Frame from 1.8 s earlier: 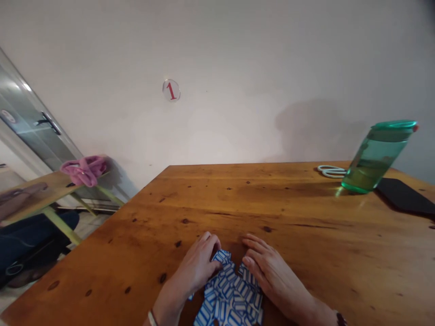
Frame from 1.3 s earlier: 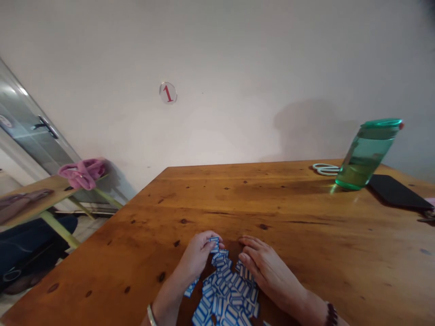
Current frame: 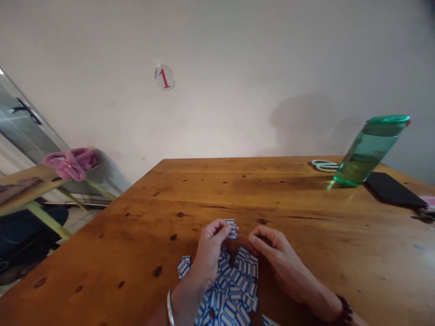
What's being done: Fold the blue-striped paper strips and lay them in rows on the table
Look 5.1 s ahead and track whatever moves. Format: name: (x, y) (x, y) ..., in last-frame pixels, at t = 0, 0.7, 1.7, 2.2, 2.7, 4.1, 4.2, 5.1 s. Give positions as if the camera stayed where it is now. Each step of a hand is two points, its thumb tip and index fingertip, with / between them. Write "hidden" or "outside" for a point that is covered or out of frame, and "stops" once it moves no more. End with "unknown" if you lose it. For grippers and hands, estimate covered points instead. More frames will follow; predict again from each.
small stack of blue-striped paper strips: (230, 228) (204, 213) (198, 211) (192, 209) (193, 210) (245, 241) stops
pile of blue-striped paper strips: (231, 290) (231, 290) (223, 289) (220, 298) (214, 303) (233, 293) stops
left hand: (235, 226)/(233, 232) (206, 211)/(207, 211) (204, 211)/(203, 210) (196, 207)/(196, 208) (195, 209)/(196, 208) (249, 241)/(254, 246) (249, 240)/(255, 247) (258, 248)/(260, 250)
right hand: (248, 236)/(254, 249) (245, 248)/(239, 250) (244, 249)/(238, 252) (242, 257)/(230, 257) (226, 279)/(212, 268) (250, 234)/(253, 241) stops

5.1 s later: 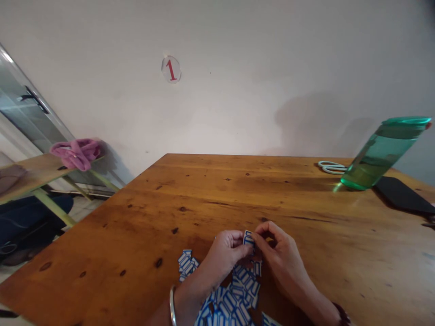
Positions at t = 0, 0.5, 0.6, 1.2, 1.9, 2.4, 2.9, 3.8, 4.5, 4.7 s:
small stack of blue-striped paper strips: (249, 239) (245, 237) (243, 236) (246, 232) (248, 233) (248, 233) (245, 235) (219, 216) (221, 217) (225, 220)
pile of blue-striped paper strips: (235, 297) (235, 297) (235, 297) (235, 297) (235, 297) (235, 297) (235, 297) (214, 303) (219, 300) (232, 299)
blue-striped paper strip: hidden hidden hidden hidden hidden hidden hidden hidden (239, 266) (243, 245)
left hand: (260, 247)/(262, 248) (243, 238)/(243, 234) (242, 233)/(239, 231) (250, 237)/(247, 241) (250, 237)/(249, 243) (247, 235)/(249, 245) (247, 234)/(246, 234) (222, 213)/(220, 214) (225, 215)/(223, 217) (228, 216)/(225, 218)
right hand: (252, 232)/(255, 240) (249, 237)/(252, 247) (247, 240)/(251, 250) (251, 235)/(252, 244) (250, 235)/(252, 244) (250, 236)/(252, 245) (250, 238)/(251, 246) (240, 302)/(223, 293) (235, 273)/(229, 264) (243, 250)/(245, 252)

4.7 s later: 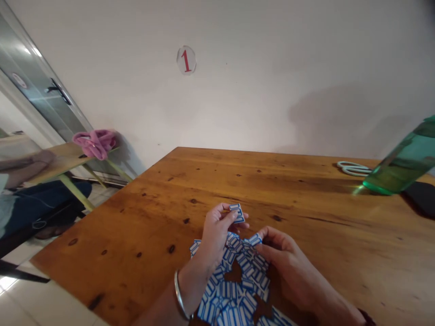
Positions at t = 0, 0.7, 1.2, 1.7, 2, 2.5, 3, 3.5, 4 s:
small stack of blue-striped paper strips: (237, 214) (253, 226) (259, 229) (261, 230) (262, 230) (263, 230) (260, 228) (228, 203) (225, 201)
pile of blue-striped paper strips: (238, 283) (238, 283) (238, 283) (238, 283) (238, 283) (238, 283) (238, 283) (233, 291) (231, 293)
left hand: (241, 210)/(238, 212) (258, 225)/(253, 223) (263, 231)/(269, 231) (263, 232)/(270, 227) (264, 232)/(271, 228) (266, 232)/(273, 227) (266, 230)/(268, 231) (230, 203)/(230, 201) (227, 202)/(228, 200)
right hand: (255, 245)/(256, 246) (258, 237)/(261, 247) (262, 231)/(265, 241) (265, 229)/(269, 240) (266, 228)/(271, 240) (266, 228)/(271, 240) (264, 231)/(267, 241) (246, 266)/(233, 272) (253, 274)/(233, 284)

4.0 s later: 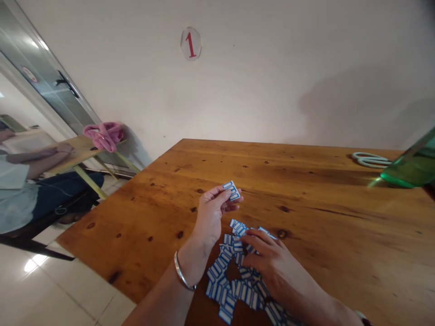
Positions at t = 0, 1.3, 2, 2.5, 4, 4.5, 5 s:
small stack of blue-striped paper strips: (232, 190) (217, 181) (238, 195) (266, 226) (271, 222) (275, 222) (277, 223)
pile of blue-striped paper strips: (237, 276) (240, 276) (263, 267) stops
blue-striped paper strip: hidden hidden (257, 231) (273, 223) hidden hidden hidden
left hand: (234, 191)/(235, 189) (219, 182)/(218, 181) (241, 194)/(241, 194) (272, 229)/(270, 227) (276, 224)/(270, 231) (278, 224)/(271, 229) (276, 221)/(274, 229)
right hand: (259, 260)/(239, 268) (228, 258)/(216, 238) (255, 234)/(256, 233) (268, 218)/(274, 229) (278, 219)/(279, 232) (278, 220)/(278, 229) (282, 220)/(282, 228)

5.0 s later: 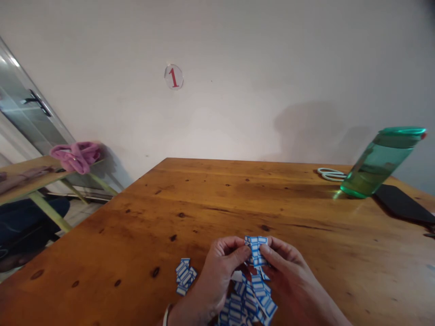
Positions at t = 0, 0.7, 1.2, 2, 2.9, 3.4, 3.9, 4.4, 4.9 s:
small stack of blue-striped paper strips: (256, 248) (255, 245) (255, 246) (256, 246) (255, 245) (254, 246) (253, 248) (210, 216) (207, 215)
pile of blue-striped paper strips: (249, 299) (249, 299) (249, 299) (249, 299) (249, 299) (249, 299) (249, 299) (249, 299) (232, 316)
left hand: (254, 246)/(254, 255) (250, 243)/(247, 256) (256, 248)/(253, 258) (258, 248)/(262, 264) (258, 248)/(262, 266) (262, 254)/(263, 270) (258, 252)/(264, 246) (213, 215)/(217, 213) (209, 213)/(212, 211)
right hand: (259, 245)/(261, 254) (259, 243)/(264, 254) (256, 245)/(260, 256) (257, 245)/(260, 254) (258, 246)/(259, 254) (255, 246)/(256, 252) (253, 249)/(259, 258) (243, 268)/(234, 265) (245, 284)/(228, 285)

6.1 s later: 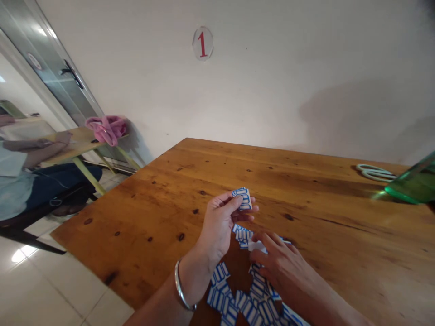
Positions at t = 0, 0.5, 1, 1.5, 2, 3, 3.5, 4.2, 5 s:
small stack of blue-striped paper strips: (242, 199) (246, 202) (256, 211) (265, 222) (280, 234) (278, 233) stops
pile of blue-striped paper strips: (253, 286) (255, 287) (278, 283) stops
blue-striped paper strip: hidden hidden (276, 237) (282, 231) (284, 228) hidden hidden hidden hidden
left hand: (246, 196)/(249, 197) (250, 200)/(252, 200) (260, 210)/(261, 211) (271, 220)/(267, 220) (285, 240)/(271, 233) (281, 231)/(276, 231) (279, 230)/(273, 230) (281, 229)/(276, 234) (277, 229)/(272, 233)
right hand: (268, 264)/(251, 264) (261, 250)/(258, 259) (271, 238)/(276, 240) (283, 228)/(283, 233) (287, 228)/(282, 229) (286, 228)/(287, 231) (278, 232)/(276, 235) (279, 231)/(278, 237) (283, 232)/(287, 210)

